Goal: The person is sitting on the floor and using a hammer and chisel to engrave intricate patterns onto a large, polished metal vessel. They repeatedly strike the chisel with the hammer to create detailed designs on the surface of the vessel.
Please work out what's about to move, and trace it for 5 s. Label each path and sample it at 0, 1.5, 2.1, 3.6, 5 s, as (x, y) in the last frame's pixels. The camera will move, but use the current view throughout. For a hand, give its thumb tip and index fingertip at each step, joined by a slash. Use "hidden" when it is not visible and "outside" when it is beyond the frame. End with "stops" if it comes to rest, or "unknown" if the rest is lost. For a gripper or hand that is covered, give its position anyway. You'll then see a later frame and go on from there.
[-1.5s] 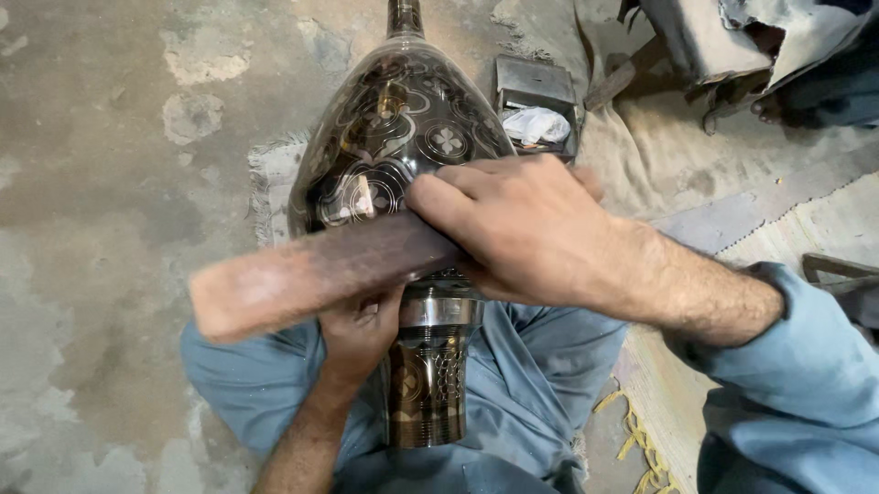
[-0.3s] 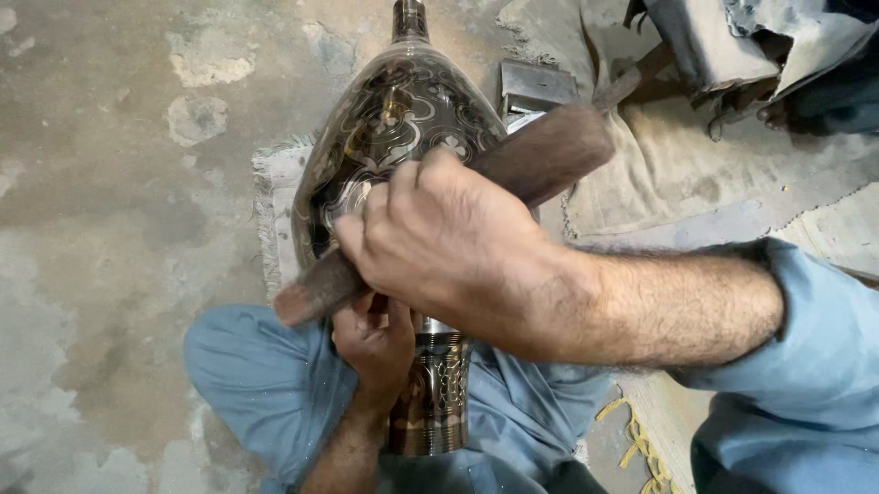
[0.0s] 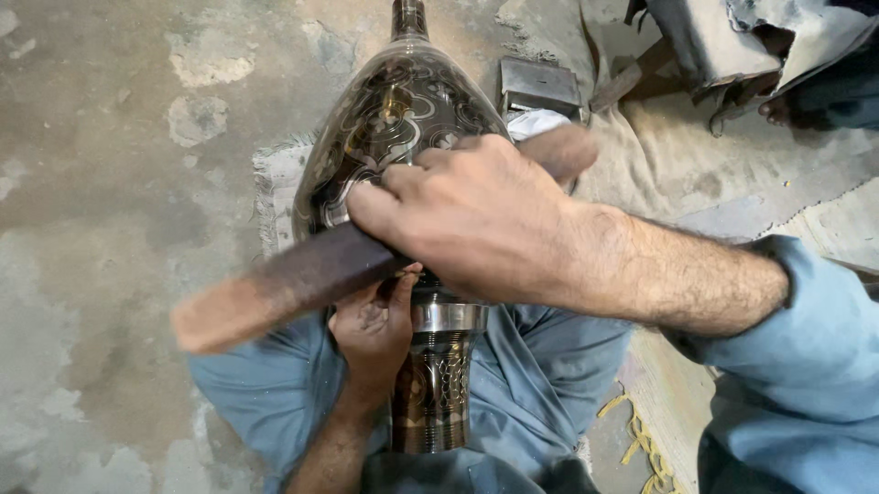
wooden mallet stick: (405, 233) (492, 223) (572, 248) (418, 276) (404, 237)
left hand: (410, 279)/(397, 264) (409, 275)/(405, 256) (418, 286)/(436, 255) (408, 292)/(402, 278) (415, 277)/(400, 269)
right hand: (403, 220)/(404, 195) (480, 230)/(475, 200) (562, 271)/(554, 227) (426, 268)/(410, 238) (410, 240)/(418, 207)

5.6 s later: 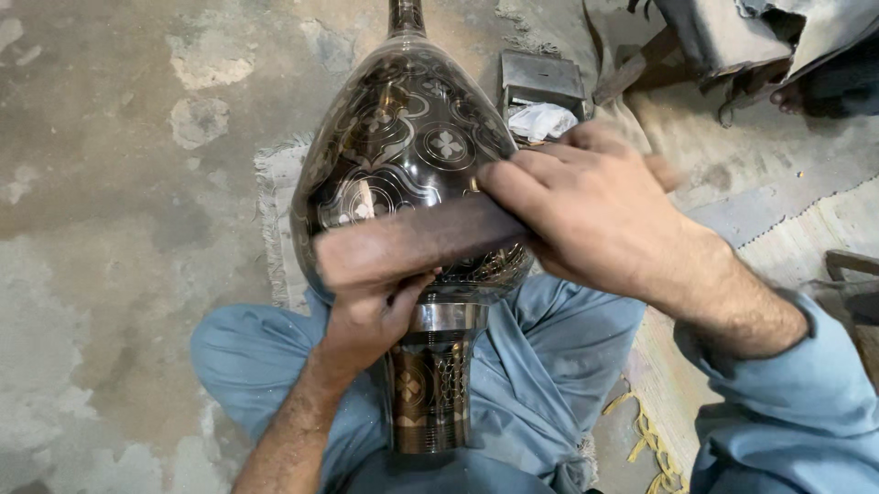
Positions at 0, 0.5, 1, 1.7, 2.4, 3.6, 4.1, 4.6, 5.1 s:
wooden mallet stick: (501, 215) (562, 228) (560, 254) (544, 275) (521, 237) (415, 250) (429, 236) (462, 218) (492, 216)
small metal chisel: hidden (437, 265) (447, 263) (461, 260) hidden hidden hidden hidden hidden
left hand: (426, 283)/(427, 260) (427, 282)/(437, 252) (424, 285)/(444, 254) (428, 284)/(456, 251) (418, 285)/(415, 266) (405, 290)/(396, 283) (416, 281)/(398, 268) (415, 279)/(402, 266) (421, 279)/(415, 263)
right hand: (526, 217)/(506, 193) (565, 251)/(562, 203) (563, 275)/(558, 230) (544, 299)/(547, 257) (538, 245)/(517, 202) (404, 250)/(412, 228) (415, 243)/(410, 216) (457, 218)/(449, 201) (495, 228)/(471, 191)

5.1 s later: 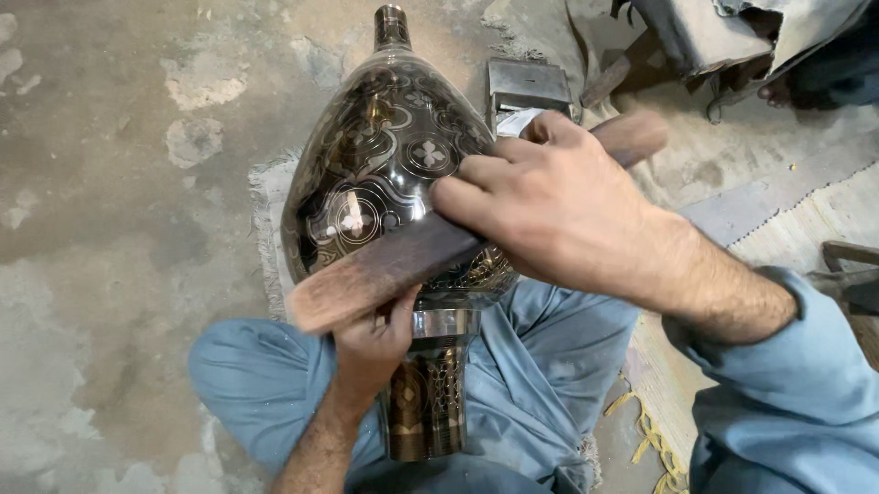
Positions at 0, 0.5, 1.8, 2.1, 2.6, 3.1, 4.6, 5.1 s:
wooden mallet stick: (478, 222) (553, 235) (454, 229) (445, 245) (506, 204) (572, 246) (569, 307) (540, 292)
left hand: (415, 287)/(407, 271) (409, 291)/(416, 267) (399, 298)/(365, 285) (399, 303)/(380, 286) (410, 283)/(402, 262) (428, 284)/(452, 249) (428, 281)/(477, 271) (431, 278)/(472, 244)
right hand: (482, 233)/(456, 198) (560, 248)/(538, 204) (473, 230)/(454, 193) (383, 257)/(394, 239) (488, 212)/(470, 184) (574, 268)/(566, 227) (527, 310)/(546, 298) (523, 308)/(539, 285)

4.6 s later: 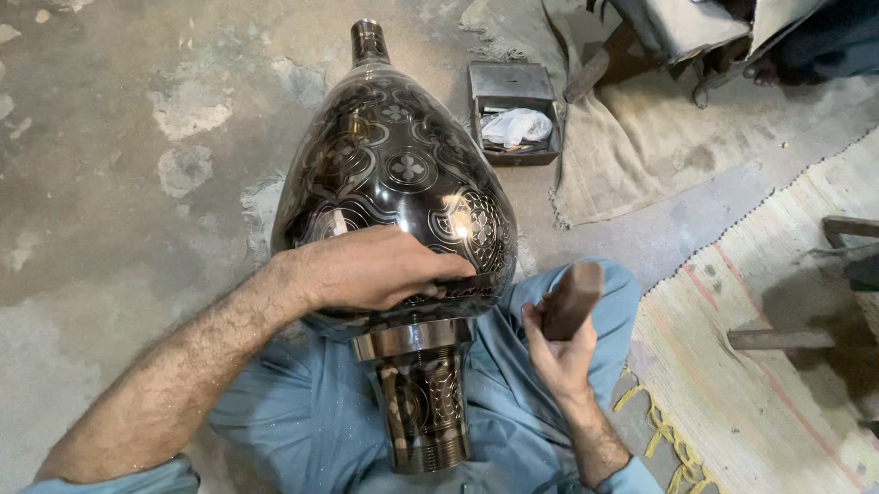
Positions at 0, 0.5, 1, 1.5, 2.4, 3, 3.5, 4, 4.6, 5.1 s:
wooden mallet stick: (569, 305) (538, 292) (587, 289) (550, 279) (380, 189) (409, 205) (537, 220) (554, 277) (595, 276) (551, 282)
small metal chisel: hidden (449, 257) (446, 286) (445, 281) (356, 291) (384, 274) (414, 266) (445, 281) (460, 281) (452, 287)
left hand: (423, 291)/(471, 277) (425, 289)/(462, 252) (414, 296)/(453, 279) (418, 290)/(453, 272) (384, 295)/(361, 280) (395, 290)/(392, 270) (407, 287)/(413, 250) (407, 302)/(454, 273) (420, 288)/(464, 264) (417, 291)/(467, 276)
right hand: (527, 310)/(545, 297) (523, 309)/(536, 285) (528, 300)/(548, 278) (551, 285)/(558, 259) (430, 213)/(410, 164) (467, 211)/(437, 181) (556, 248)/(536, 207) (554, 284)/(556, 258) (538, 288)/(552, 276) (549, 280)/(557, 264)

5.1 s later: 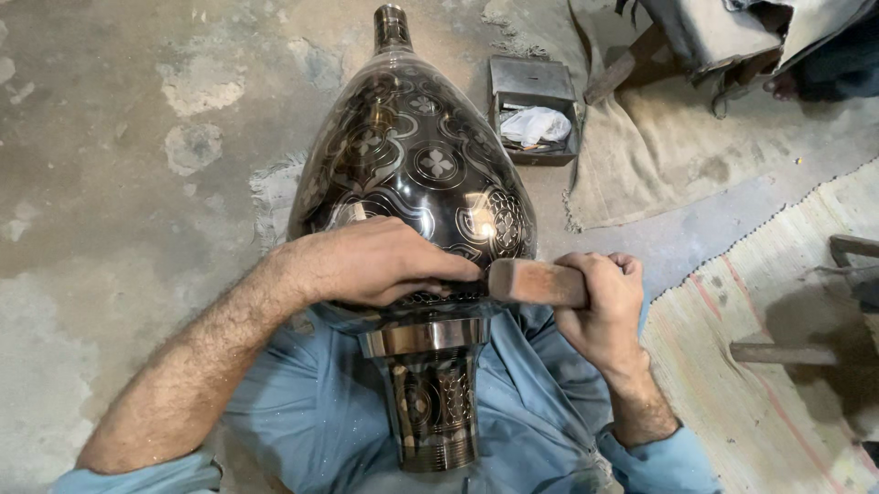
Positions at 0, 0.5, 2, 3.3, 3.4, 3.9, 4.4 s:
wooden mallet stick: (563, 285) (573, 241) (466, 193) (575, 247) (562, 257) (629, 311) (536, 284)
small metal chisel: (467, 285) (436, 262) (398, 264) (444, 263) (447, 264) (458, 268) (469, 272)
left hand: (431, 288)/(483, 275) (421, 281)/(441, 248) (405, 279)/(398, 261) (426, 287)/(444, 253) (431, 291)/(454, 259) (423, 299)/(472, 283) (447, 291)/(485, 265)
right hand: (560, 283)/(570, 268) (574, 273)/(566, 230) (466, 210)/(455, 167) (563, 263)/(565, 227) (570, 271)/(569, 236) (556, 292)/(580, 275) (545, 310)/(550, 277)

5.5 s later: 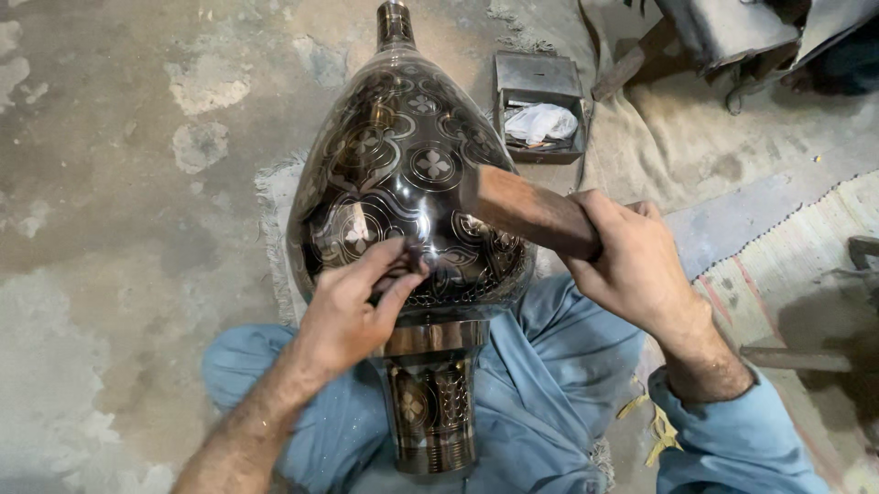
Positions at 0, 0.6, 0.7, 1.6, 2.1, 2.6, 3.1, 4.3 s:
wooden mallet stick: (563, 225) (423, 230) (499, 194) (607, 241) (545, 266) (578, 238) (551, 207) (561, 172)
small metal chisel: (411, 258) hidden hidden hidden (457, 257) (452, 258) (388, 277) (325, 257)
left hand: (416, 276)/(414, 240) (399, 290)/(381, 268) (399, 288)/(378, 264) (427, 292)/(449, 254) (437, 280)/(465, 239) (434, 282)/(457, 247) (410, 288)/(387, 262) (360, 270)/(329, 243)
right hand: (572, 257)/(566, 209) (429, 215)/(424, 189) (449, 208)/(446, 182) (588, 272)/(577, 232) (549, 284)/(557, 256) (574, 258)/(587, 228) (552, 210)/(535, 184) (552, 227)/(567, 147)

